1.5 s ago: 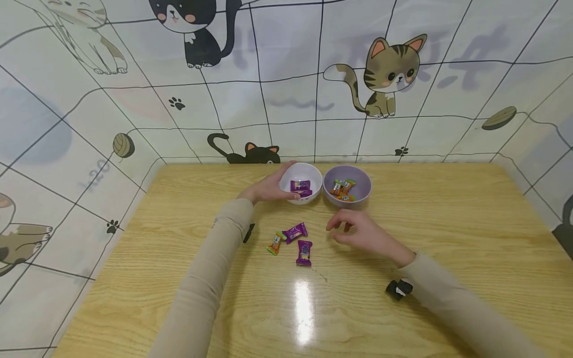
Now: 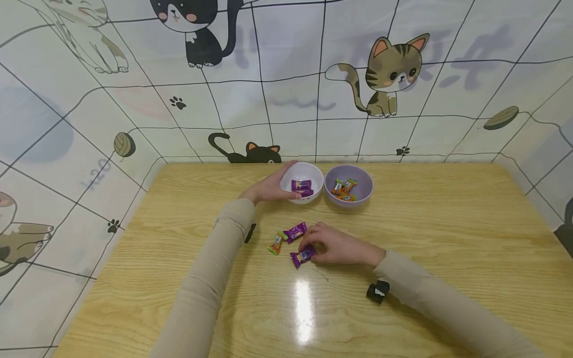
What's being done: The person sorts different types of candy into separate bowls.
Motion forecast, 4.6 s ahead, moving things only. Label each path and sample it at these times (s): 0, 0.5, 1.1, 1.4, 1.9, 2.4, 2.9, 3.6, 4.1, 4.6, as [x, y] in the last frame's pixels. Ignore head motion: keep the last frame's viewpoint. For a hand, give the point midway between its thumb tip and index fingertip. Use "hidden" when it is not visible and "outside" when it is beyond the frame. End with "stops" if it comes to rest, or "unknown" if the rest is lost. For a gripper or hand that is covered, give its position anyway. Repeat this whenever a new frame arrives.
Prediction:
purple wrapped candy: [304, 257] [304, 253] [315, 237] [321, 227] [326, 210] [321, 192] [311, 182] [302, 187] stops
right hand: [310, 256] [310, 252] [320, 238] [327, 226] [332, 210] [328, 191] [318, 181] [322, 180] [324, 196] [316, 211]

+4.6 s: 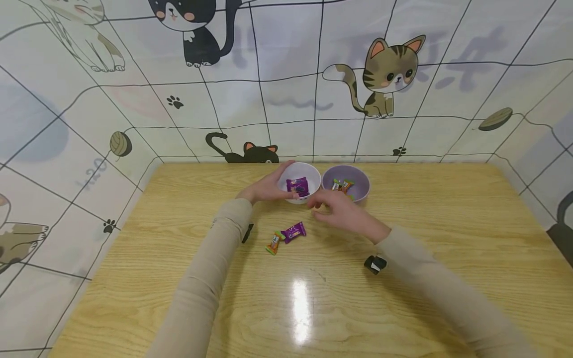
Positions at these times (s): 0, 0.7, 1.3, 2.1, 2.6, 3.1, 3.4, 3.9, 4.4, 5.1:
purple wrapped candy: [294, 232] [294, 232] [294, 232] [294, 235] [298, 231] [311, 220] [317, 213] [319, 203] [320, 191] [307, 183]
right hand: [314, 211] [305, 226] [297, 234] [298, 235] [303, 233] [317, 221] [322, 214] [324, 202] [326, 189] [315, 179]

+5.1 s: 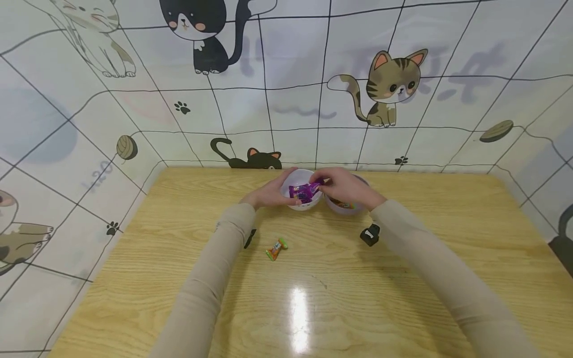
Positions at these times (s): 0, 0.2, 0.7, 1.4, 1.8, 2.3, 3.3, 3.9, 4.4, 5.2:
orange and green wrapped candy: [277, 249] [277, 249] [277, 249] [277, 249] [277, 249] [277, 249] [276, 248] [278, 249] [290, 244] [313, 232]
right hand: [318, 185] [315, 185] [319, 188] [315, 209] [306, 226] [289, 240] [278, 251] [280, 252] [291, 247] [314, 236]

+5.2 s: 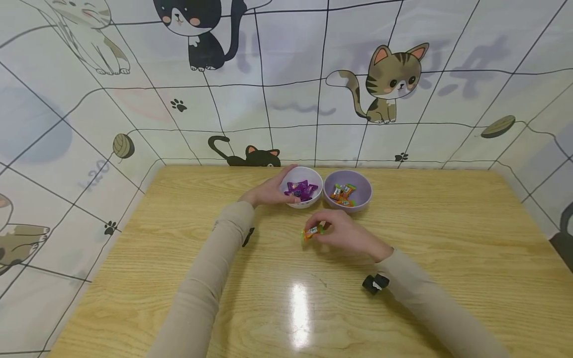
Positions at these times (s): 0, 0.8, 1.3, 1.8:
orange and green wrapped candy: [312, 231] [339, 216] [350, 205] [346, 198]
right hand: [313, 234] [341, 220] [354, 206] [363, 194]

